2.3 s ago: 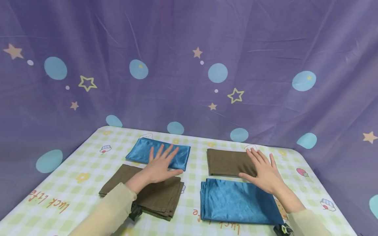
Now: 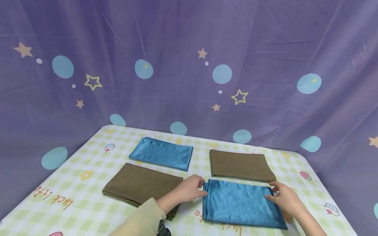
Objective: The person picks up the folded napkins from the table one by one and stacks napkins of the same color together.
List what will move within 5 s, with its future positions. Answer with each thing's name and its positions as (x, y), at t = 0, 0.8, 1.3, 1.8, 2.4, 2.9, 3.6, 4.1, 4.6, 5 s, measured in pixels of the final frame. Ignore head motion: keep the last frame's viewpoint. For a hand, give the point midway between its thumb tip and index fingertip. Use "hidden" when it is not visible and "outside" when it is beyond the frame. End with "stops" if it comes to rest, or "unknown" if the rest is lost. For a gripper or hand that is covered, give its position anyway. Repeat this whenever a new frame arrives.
folded blue satin napkin: (243, 204) (243, 204) (243, 205) (243, 205) (240, 204) (233, 195) (225, 179) (224, 170) (219, 165) (210, 161)
left hand: (201, 189) (205, 188) (207, 188) (207, 188) (205, 185) (201, 177) (193, 163) (191, 157) (187, 148) (179, 142)
right hand: (263, 190) (263, 192) (261, 191) (261, 188) (261, 189) (256, 182) (252, 171) (252, 162) (247, 160) (238, 158)

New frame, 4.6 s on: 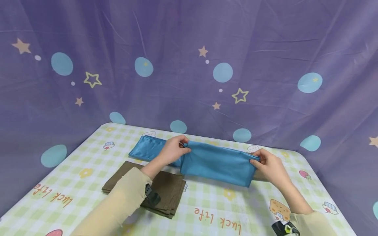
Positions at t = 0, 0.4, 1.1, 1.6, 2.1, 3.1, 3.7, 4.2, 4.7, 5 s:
folded blue satin napkin: (219, 164) (210, 159) (194, 155) (184, 150) (175, 146) (162, 144) (163, 144) (164, 146) (164, 148) (164, 149)
left hand: (186, 147) (179, 141) (164, 136) (154, 132) (146, 129) (135, 123) (140, 124) (143, 126) stops
right hand: (247, 159) (238, 157) (222, 151) (211, 148) (202, 142) (189, 139) (190, 140) (190, 141) (190, 142) (190, 146)

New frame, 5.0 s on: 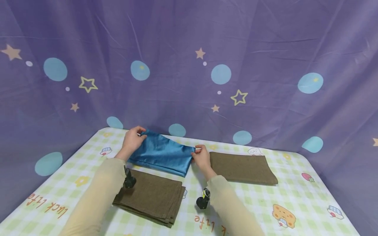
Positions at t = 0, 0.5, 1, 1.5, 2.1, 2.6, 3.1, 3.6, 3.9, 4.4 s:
left hand: (142, 133) (140, 139) (136, 143) (132, 148) (130, 150) (127, 152) (121, 160) (122, 168) stops
right hand: (189, 149) (188, 152) (185, 155) (185, 156) (188, 156) (186, 165) (181, 175) (176, 182) (172, 186) (172, 190)

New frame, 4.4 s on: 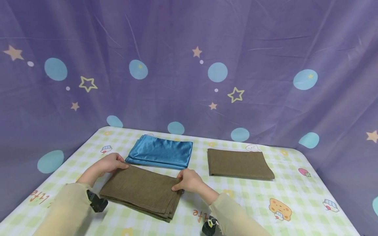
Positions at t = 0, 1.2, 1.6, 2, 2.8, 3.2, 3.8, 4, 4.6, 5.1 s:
folded brown napkin: (143, 191) (158, 191) (167, 189) (178, 184) (195, 177) (206, 172) (221, 164) (228, 161) (238, 156) (242, 155)
left hand: (121, 165) (132, 172) (138, 170) (148, 169) (164, 162) (174, 158) (187, 151) (192, 149) (202, 146) (206, 142)
right hand: (170, 186) (185, 179) (193, 174) (202, 168) (219, 160) (228, 152) (242, 142) (248, 140) (258, 137) (262, 137)

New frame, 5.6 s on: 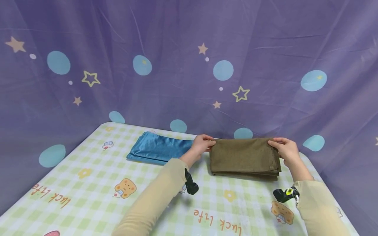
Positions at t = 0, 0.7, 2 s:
left hand: (211, 141) (212, 150) (209, 158)
right hand: (266, 140) (264, 144) (263, 159)

